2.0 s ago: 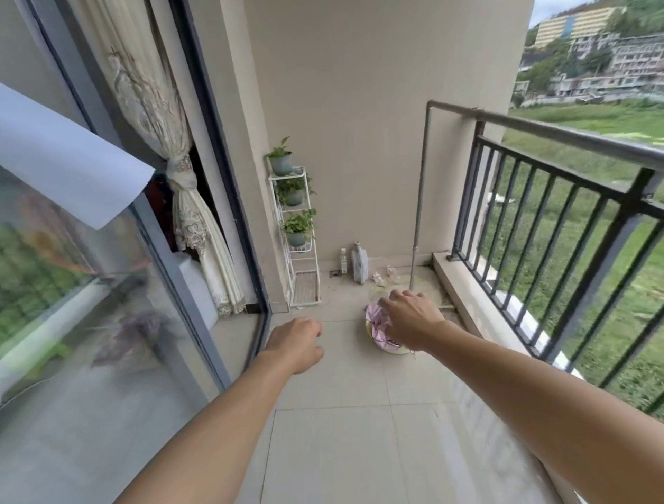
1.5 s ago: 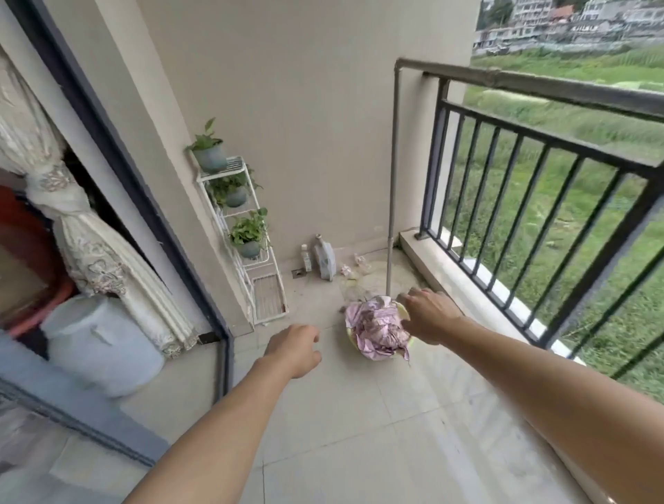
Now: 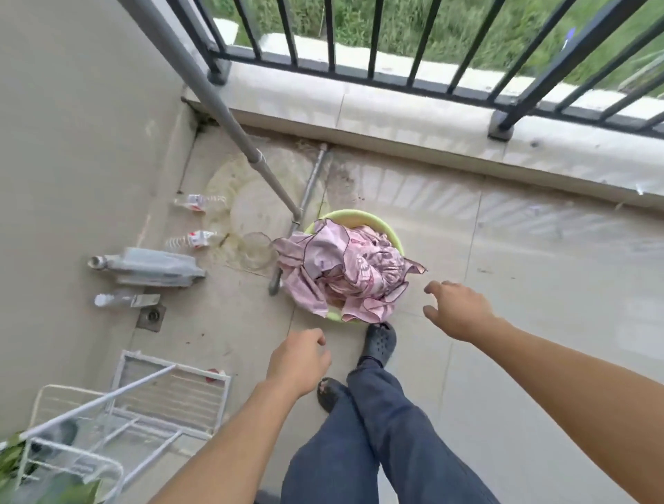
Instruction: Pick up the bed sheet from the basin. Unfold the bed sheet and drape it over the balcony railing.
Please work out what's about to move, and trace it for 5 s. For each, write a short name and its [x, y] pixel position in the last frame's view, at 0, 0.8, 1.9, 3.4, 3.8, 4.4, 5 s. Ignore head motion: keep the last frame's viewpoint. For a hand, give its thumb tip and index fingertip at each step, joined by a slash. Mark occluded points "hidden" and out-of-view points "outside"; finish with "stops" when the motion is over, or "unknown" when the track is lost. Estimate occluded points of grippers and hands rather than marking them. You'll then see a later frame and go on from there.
pink patterned bed sheet: [345, 270] [345, 265] [168, 462] hidden hidden hidden hidden
left hand: [325, 349]/[324, 340] [340, 274]/[345, 273] unknown
right hand: [427, 304]/[427, 287] [382, 270]/[386, 270] unknown

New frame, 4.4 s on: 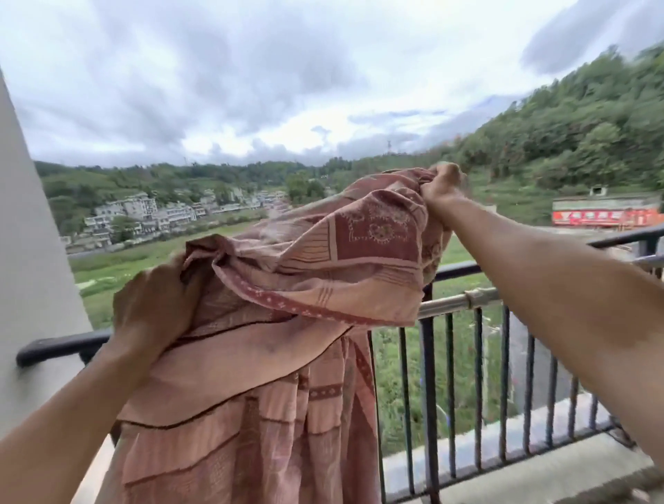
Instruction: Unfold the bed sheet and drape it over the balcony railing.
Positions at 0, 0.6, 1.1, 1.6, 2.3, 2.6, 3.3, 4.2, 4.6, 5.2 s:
pink patterned bed sheet: [296, 333] [284, 375] [285, 414] [321, 407] [394, 407] [391, 381] [400, 375] [488, 408] [504, 402] [467, 408]
left hand: [210, 258]/[194, 258] [192, 259]/[198, 279] [239, 298]/[225, 320] [213, 340]/[210, 337] [319, 311]/[326, 320] [292, 271]/[296, 276] [335, 257]/[329, 261] [419, 290]/[409, 325] [430, 316]/[423, 325] [309, 326]/[307, 361]
right hand: [416, 182]/[418, 179] [346, 275]/[347, 279] [331, 305]/[326, 277] [351, 248]/[343, 252] [395, 311]/[412, 308] [477, 258]/[477, 260] [492, 228]/[488, 229] [509, 283]/[533, 259] [537, 268]/[541, 290] [532, 260]/[526, 247]

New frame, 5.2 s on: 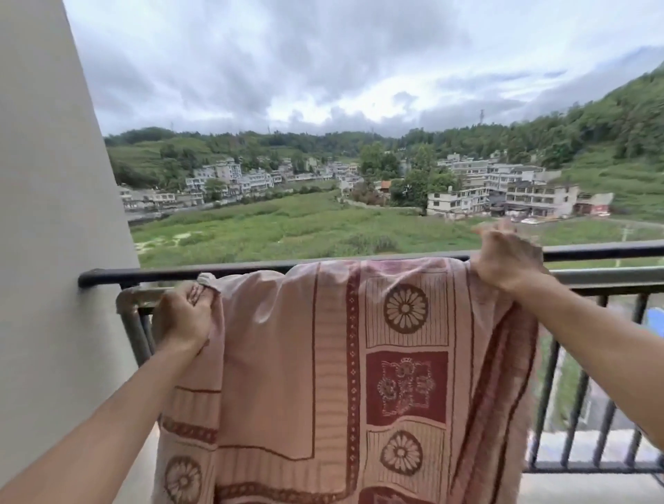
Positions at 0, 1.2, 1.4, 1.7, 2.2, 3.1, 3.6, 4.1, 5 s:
pink patterned bed sheet: [342, 382] [288, 373] [298, 380] [314, 384] [341, 355] [506, 376] [506, 382] [550, 387] [407, 376]
left hand: [210, 282]/[201, 310] [44, 277]/[50, 286] [103, 313]/[108, 316] [233, 289]/[236, 272] [498, 320]/[469, 297] [485, 276]/[476, 263] [431, 276]/[426, 280] [325, 337]/[304, 343] [263, 275]/[267, 290]
right hand: [477, 252]/[479, 238] [385, 254]/[385, 258] [376, 265]/[376, 270] [425, 266]/[436, 259] [549, 249]/[546, 263] outside [561, 246]/[553, 245] [628, 250]/[609, 246] [374, 253]/[375, 257]

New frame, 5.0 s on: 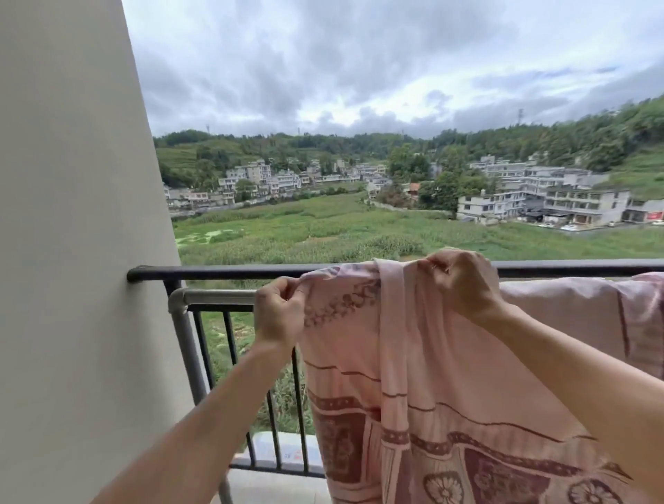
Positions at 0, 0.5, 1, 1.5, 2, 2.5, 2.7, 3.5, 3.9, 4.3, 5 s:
pink patterned bed sheet: [462, 395] [433, 395] [443, 419] [408, 418] [453, 400] [515, 321] [525, 326] [594, 331] [518, 291] [516, 267] outside
left hand: [311, 280]/[315, 296] [257, 328]/[289, 349] [307, 331]/[320, 330] [189, 293]/[201, 305] [329, 303]/[334, 275] [599, 306]/[604, 286] outside [640, 246]/[642, 260] [544, 186]/[549, 200] [530, 209]/[524, 214] outside
right hand: [424, 261]/[425, 266] [432, 261]/[451, 283] [392, 277]/[389, 276] [345, 281]/[349, 280] [506, 301]/[520, 278] outside outside outside/[660, 193] [555, 240]/[553, 224] [608, 137]/[602, 148] outside

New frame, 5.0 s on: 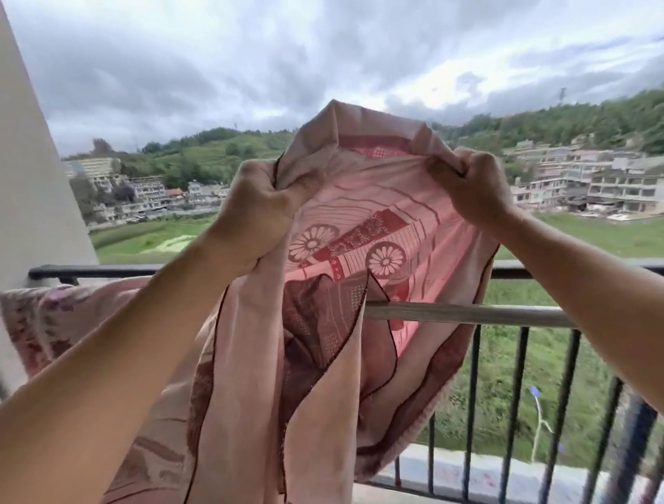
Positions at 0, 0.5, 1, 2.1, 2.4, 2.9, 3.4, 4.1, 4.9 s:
pink patterned bed sheet: [296, 317] [318, 404] [382, 475] outside outside outside outside outside outside
left hand: [331, 177]/[323, 197] [372, 251]/[384, 236] [517, 359]/[462, 349] outside outside outside outside outside [567, 467]/[551, 440]
right hand: [430, 159]/[445, 183] [452, 284]/[459, 274] [559, 129]/[538, 142] outside outside outside outside outside outside

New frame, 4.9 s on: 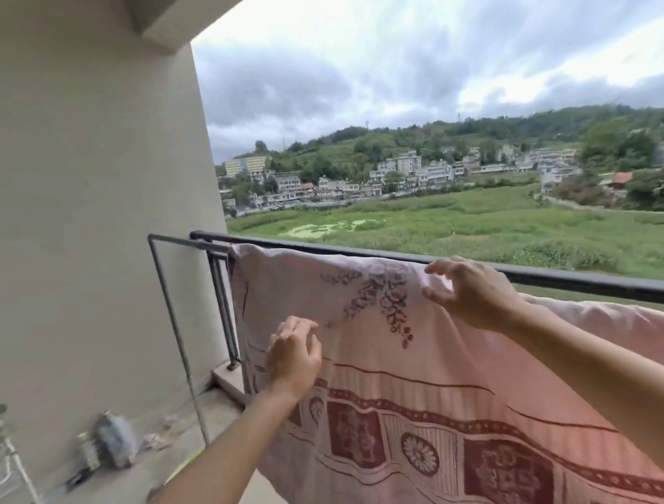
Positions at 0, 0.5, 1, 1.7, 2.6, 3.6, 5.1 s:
pink patterned bed sheet: [436, 390] [307, 333] [287, 309] [221, 310] [224, 310] [200, 379] [113, 418]
left hand: [312, 339]/[318, 330] [202, 321]/[205, 320] [227, 270]/[237, 276] [196, 270]/[193, 275] [199, 240]/[196, 247] [244, 276]/[248, 280] [152, 346]/[169, 357]
right hand: [419, 287]/[423, 267] [270, 266]/[277, 249] [261, 250]/[271, 245] [258, 238]/[260, 239] [270, 209]/[278, 213] [219, 319]/[215, 322] [179, 339]/[191, 331]

